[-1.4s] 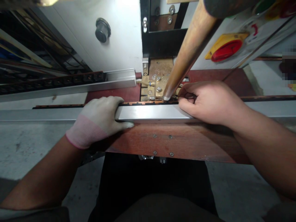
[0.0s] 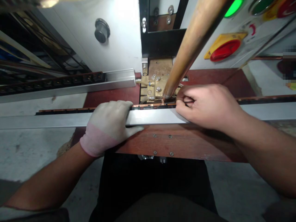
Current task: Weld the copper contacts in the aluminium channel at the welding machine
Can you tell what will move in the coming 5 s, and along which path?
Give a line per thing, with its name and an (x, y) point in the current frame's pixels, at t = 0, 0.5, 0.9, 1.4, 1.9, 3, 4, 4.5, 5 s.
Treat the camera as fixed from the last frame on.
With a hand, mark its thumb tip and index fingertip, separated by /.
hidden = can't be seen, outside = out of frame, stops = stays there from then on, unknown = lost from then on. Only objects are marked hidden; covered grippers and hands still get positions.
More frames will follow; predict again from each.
aluminium channel with copper contacts: (155, 115) (154, 113) (153, 114) (153, 113) (155, 116) (154, 122) (152, 123) stops
thin brazing rod: (236, 69) (236, 69) (234, 72) hidden hidden (207, 72) hidden hidden hidden
left hand: (140, 125)/(131, 109) (135, 125)/(125, 111) (135, 126)/(125, 110) (131, 126)/(124, 111) (126, 127)/(120, 114) (131, 128)/(129, 115) (139, 130)/(136, 112) (138, 127)/(136, 112) (120, 125)/(120, 123)
right hand: (178, 101)/(181, 106) (178, 99)/(175, 104) (178, 99)/(174, 103) (177, 98)/(177, 102) (172, 126)/(177, 108) (170, 122)/(174, 110) (171, 122)/(174, 114) (167, 122)/(174, 115) (166, 123)/(172, 113)

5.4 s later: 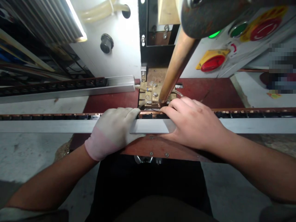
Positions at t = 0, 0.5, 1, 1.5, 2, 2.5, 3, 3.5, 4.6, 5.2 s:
aluminium channel with copper contacts: (150, 124) (150, 126) (148, 124) (150, 123) (149, 126) (149, 123) (149, 123) (145, 127) (143, 125) (142, 124)
thin brazing rod: hidden (213, 83) (211, 93) (220, 88) (212, 89) (209, 97) (207, 100) (206, 103) hidden hidden
left hand: (142, 131)/(137, 114) (142, 132)/(138, 114) (127, 130)/(122, 121) (131, 132)/(129, 116) (140, 132)/(136, 117) (132, 131)/(129, 117) (135, 130)/(132, 115) unknown
right hand: (158, 128)/(165, 115) (160, 127)/(166, 118) (161, 128)/(168, 115) (161, 128)/(169, 114) (159, 129)/(165, 117) (160, 130)/(168, 113) (158, 129)/(168, 115) (162, 129)/(166, 118) (179, 125)/(185, 114) (161, 131)/(164, 116)

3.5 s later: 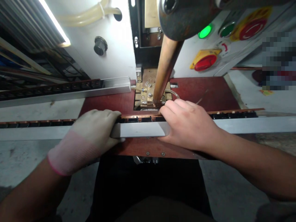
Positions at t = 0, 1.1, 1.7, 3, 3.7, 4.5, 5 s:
aluminium channel with copper contacts: (141, 127) (139, 126) (139, 125) (142, 130) (143, 126) (147, 124) (144, 126)
thin brazing rod: (199, 102) hidden hidden (212, 94) (220, 89) (234, 80) (217, 85)
right hand: (158, 129)/(162, 118) (175, 124)/(181, 113) (157, 130)/(160, 116) (156, 131)/(152, 117) (169, 126)/(166, 116) (187, 125)/(183, 117) (167, 127)/(165, 117)

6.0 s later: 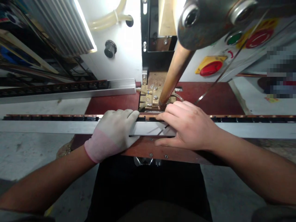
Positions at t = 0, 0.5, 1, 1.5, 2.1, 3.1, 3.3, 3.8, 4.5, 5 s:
aluminium channel with copper contacts: (148, 126) (148, 127) (147, 128) (153, 128) (152, 128) (152, 125) (152, 121) (151, 120) (151, 116) (150, 116)
thin brazing rod: (217, 80) (209, 84) (213, 86) (208, 85) (215, 90) (216, 87) (219, 84) (220, 81) stops
left hand: (139, 129)/(136, 118) (148, 140)/(142, 115) (148, 129)/(141, 119) (149, 130)/(140, 120) (144, 133)/(139, 120) (143, 131)/(134, 120) (142, 130)/(134, 120) (138, 129)/(129, 118) (137, 125)/(129, 114) (134, 124)/(126, 115)
right hand: (152, 142)/(160, 120) (157, 124)/(158, 125) (155, 122)/(157, 125) (164, 119)/(163, 124) (167, 112)/(168, 117) (168, 110)/(166, 114) (170, 109)/(173, 116) (172, 107)/(175, 114) (171, 105)/(168, 107) (172, 104)/(168, 106)

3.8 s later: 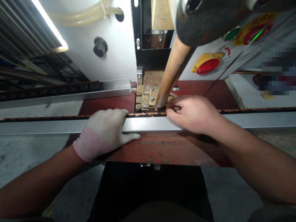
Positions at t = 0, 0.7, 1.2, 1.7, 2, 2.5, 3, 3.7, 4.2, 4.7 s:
aluminium channel with copper contacts: (148, 123) (148, 119) (146, 119) (148, 121) (149, 130) (149, 124) (148, 123) (149, 120) stops
left hand: (134, 133)/(124, 121) (134, 129)/(125, 117) (130, 128)/(121, 118) (130, 132)/(121, 122) (143, 136)/(131, 123) (143, 134)/(132, 121) (134, 133)/(128, 119) (134, 130)/(124, 118) (134, 128)/(124, 117) (130, 129)/(121, 118)
right hand: (168, 109)/(172, 115) (168, 106)/(165, 108) (168, 105)/(165, 108) (171, 106)/(171, 110) (167, 112)/(165, 117) (167, 109)/(173, 117) (169, 109)/(172, 116) (169, 106)/(168, 111) (168, 105)/(164, 107) (168, 105)/(166, 107)

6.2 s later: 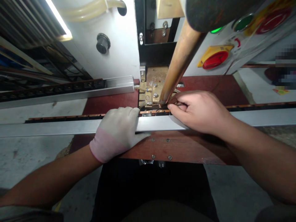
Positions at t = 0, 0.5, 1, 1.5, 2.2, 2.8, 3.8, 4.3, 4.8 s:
aluminium channel with copper contacts: (154, 122) (154, 122) (152, 120) (152, 117) (151, 117) (152, 117) (153, 119) (152, 119) (153, 116)
thin brazing rod: (229, 78) (229, 79) (228, 77) (222, 77) (226, 74) (230, 76) (225, 79) (224, 79) (222, 78)
left hand: (147, 131)/(135, 120) (146, 131)/(135, 120) (137, 131)/(127, 118) (138, 127)/(128, 114) (135, 127)/(126, 115) (135, 127)/(126, 116) (143, 130)/(134, 118) (138, 130)/(128, 117) (140, 126)/(129, 113)
right hand: (170, 105)/(175, 114) (173, 106)/(178, 112) (174, 106)/(178, 112) (172, 103)/(170, 106) (173, 102)/(170, 103) (174, 102)/(172, 106) (173, 106)/(176, 111) (173, 105)/(175, 110) (173, 103)/(171, 105)

